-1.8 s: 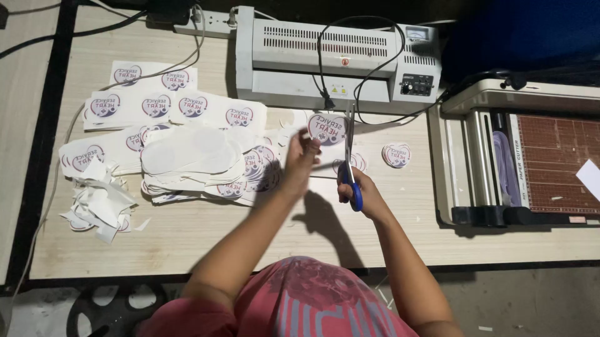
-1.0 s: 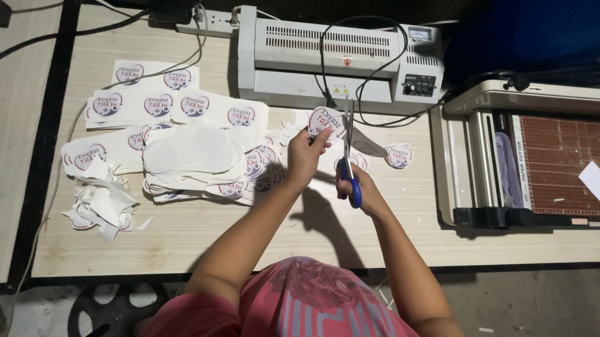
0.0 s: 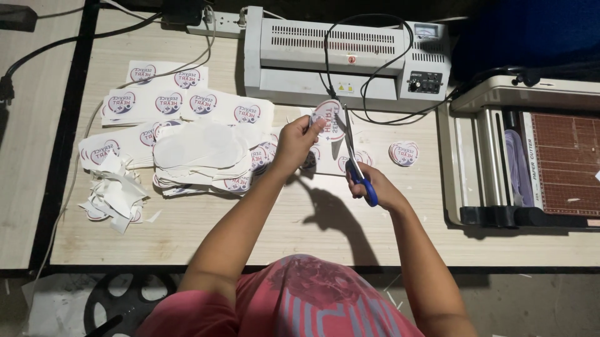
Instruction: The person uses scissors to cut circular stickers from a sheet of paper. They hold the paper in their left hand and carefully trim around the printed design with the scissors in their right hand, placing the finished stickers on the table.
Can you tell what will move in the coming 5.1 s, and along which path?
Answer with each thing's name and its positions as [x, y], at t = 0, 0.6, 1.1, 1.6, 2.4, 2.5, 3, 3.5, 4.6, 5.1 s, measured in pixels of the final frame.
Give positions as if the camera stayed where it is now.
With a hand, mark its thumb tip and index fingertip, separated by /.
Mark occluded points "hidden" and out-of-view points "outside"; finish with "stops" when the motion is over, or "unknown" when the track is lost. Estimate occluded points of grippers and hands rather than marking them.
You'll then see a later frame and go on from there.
blue-handled scissors: [354, 163] [355, 163] [348, 163] [350, 163] [356, 161] [358, 161] [359, 163] [373, 153] [431, 153] [334, 153]
heart logo sticker: [330, 120] [330, 123] [335, 132] [337, 135] [331, 138] [331, 139] [322, 138] [345, 150] [425, 152] [414, 152]
left hand: [325, 123]/[326, 129] [324, 124]/[321, 135] [329, 133]/[325, 143] [332, 136]/[326, 148] [327, 133]/[322, 145] [328, 133]/[319, 146] [321, 129]/[318, 137] [332, 161]/[334, 156] [409, 158]/[410, 150] [319, 170]/[313, 161]
right hand: [353, 192]/[349, 180] [352, 191]/[352, 179] [355, 188]/[337, 180] [357, 188]/[339, 178] [359, 189]/[352, 177] [360, 189]/[354, 178] [355, 190]/[361, 181] [348, 164]/[354, 156] [427, 166]/[438, 154] [339, 166]/[341, 151]

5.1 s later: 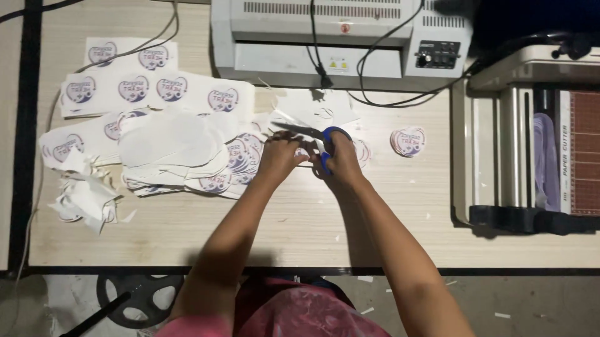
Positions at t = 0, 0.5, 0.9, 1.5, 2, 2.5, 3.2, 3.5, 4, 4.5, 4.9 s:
blue-handled scissors: [321, 139] [313, 136] [354, 109] [397, 31] [407, 60] [337, 136] [345, 133] [346, 131] [356, 136] [353, 142] [338, 148]
heart logo sticker paper piece: [302, 154] [300, 153] [316, 103] [335, 105] [301, 73] [304, 75] [301, 71] [302, 71] [304, 73] [317, 87] [319, 91]
left hand: [306, 158]/[299, 147] [296, 141]/[294, 138] [301, 117]/[304, 115] [320, 108]/[319, 98] [294, 86]/[292, 83] [306, 91]/[306, 80] [302, 93]/[299, 85] [302, 93]/[300, 88] [291, 90]/[294, 84] [298, 98]/[304, 94] [304, 102]/[308, 101]
right hand: [327, 154]/[329, 137] [314, 152]/[322, 136] [334, 104]/[344, 103] [365, 60]/[377, 53] [378, 73]/[384, 66] [337, 169]/[318, 148] [349, 170]/[334, 148] [347, 163]/[338, 149] [351, 171]/[358, 157] [351, 181]/[352, 160] [339, 179]/[330, 169]

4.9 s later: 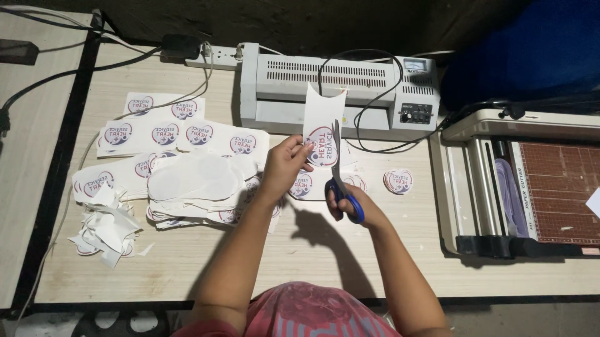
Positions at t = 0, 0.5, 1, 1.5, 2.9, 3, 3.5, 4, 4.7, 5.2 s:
blue-handled scissors: [339, 182] [340, 180] [341, 185] [343, 190] [341, 184] [341, 184] [340, 184] [341, 184] [366, 182] [438, 190]
heart logo sticker paper piece: [322, 139] [324, 143] [319, 157] [302, 160] [318, 146] [317, 145] [318, 145] [315, 147] [340, 192] [416, 195]
left hand: [312, 145]/[315, 146] [313, 149]/[315, 145] [310, 153]/[310, 144] [301, 145]/[305, 137] [319, 151]/[316, 154] [318, 150]/[315, 153] [314, 148]/[315, 151] [310, 145]/[311, 153] [339, 185]/[341, 178] [412, 188]/[412, 185]
right hand: [342, 206]/[332, 201] [343, 204]/[331, 199] [344, 212]/[334, 199] [338, 217]/[341, 204] [334, 201]/[334, 198] [333, 201]/[335, 197] [332, 202]/[333, 199] [333, 202]/[335, 200] [346, 192]/[355, 184] [420, 191]/[429, 195]

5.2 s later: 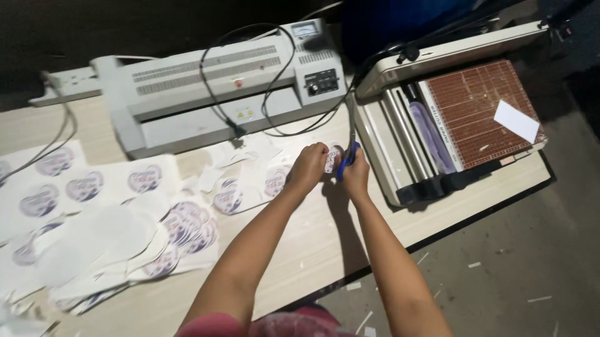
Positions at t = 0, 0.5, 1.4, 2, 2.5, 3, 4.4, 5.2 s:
blue-handled scissors: [351, 148] [346, 140] [263, 180] [264, 180] [263, 181] [264, 181] [268, 179] [225, 188]
heart logo sticker paper piece: [332, 161] [332, 154] [318, 156] stops
heart logo sticker strip: [251, 192] [251, 192] [251, 192] [251, 192] [244, 196] [244, 196] [219, 153] [205, 115]
left hand: [327, 155]/[326, 152] [328, 148]/[330, 143] [248, 188]/[237, 184] [237, 200]/[219, 187] [224, 198]/[215, 190] [218, 196]/[219, 194] [185, 167]/[184, 163] [180, 160]/[180, 151]
right hand: [336, 155]/[345, 156] [345, 156]/[350, 146] [267, 190]/[267, 173] [271, 191]/[269, 170] [271, 192]/[268, 173] [266, 191]/[269, 175] [263, 190]/[272, 174] [231, 213]/[213, 200]

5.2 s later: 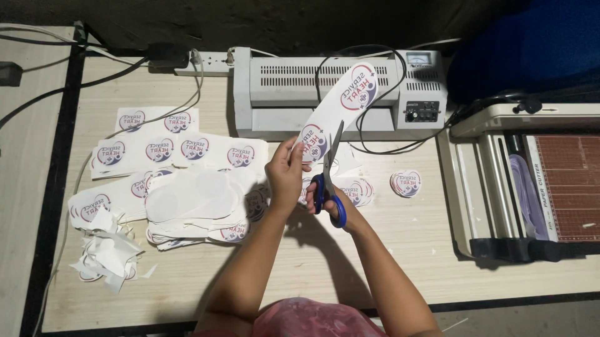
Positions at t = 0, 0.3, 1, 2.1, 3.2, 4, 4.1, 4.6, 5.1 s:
blue-handled scissors: [327, 183] [329, 182] [336, 177] [341, 175] [335, 172] [341, 170] stops
heart logo sticker strip: [333, 114] [335, 114] [335, 117] [324, 143] [303, 142] stops
left hand: [302, 146]/[302, 138] [303, 145]/[304, 137] [304, 139]/[306, 128] [304, 142]/[303, 125] [297, 150]/[298, 156] [294, 147]/[295, 145] stops
right hand: [331, 206]/[309, 189] [332, 205]/[311, 188] [329, 200]/[328, 191] [338, 198]/[335, 191] [334, 191]/[333, 190] [344, 190]/[344, 189] stops

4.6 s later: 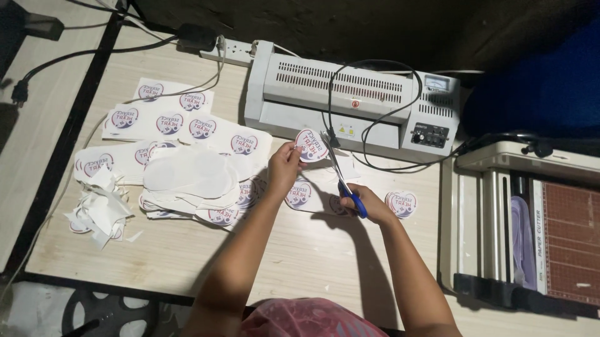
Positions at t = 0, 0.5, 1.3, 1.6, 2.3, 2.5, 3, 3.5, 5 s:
blue-handled scissors: [344, 183] [343, 183] [344, 187] [345, 182] [358, 155] [355, 153] [321, 188] [320, 186] [332, 191]
heart logo sticker strip: [311, 146] [311, 146] [314, 151] [314, 154] [320, 154] [319, 162] [302, 151] [303, 150] [304, 156]
left hand: [301, 148]/[303, 146] [300, 149]/[302, 147] [302, 153]/[305, 148] [301, 153]/[303, 146] [315, 166]/[316, 163] [315, 165]/[315, 163] [299, 152]/[299, 154] [302, 152]/[302, 155] [304, 157]/[304, 159]
right hand: [342, 202]/[344, 202] [339, 203]/[343, 202] [338, 205]/[343, 205] [352, 204]/[339, 202] [332, 166]/[338, 161] [333, 167]/[339, 161] [322, 213]/[307, 196] [320, 208]/[306, 195] [328, 210]/[332, 208]

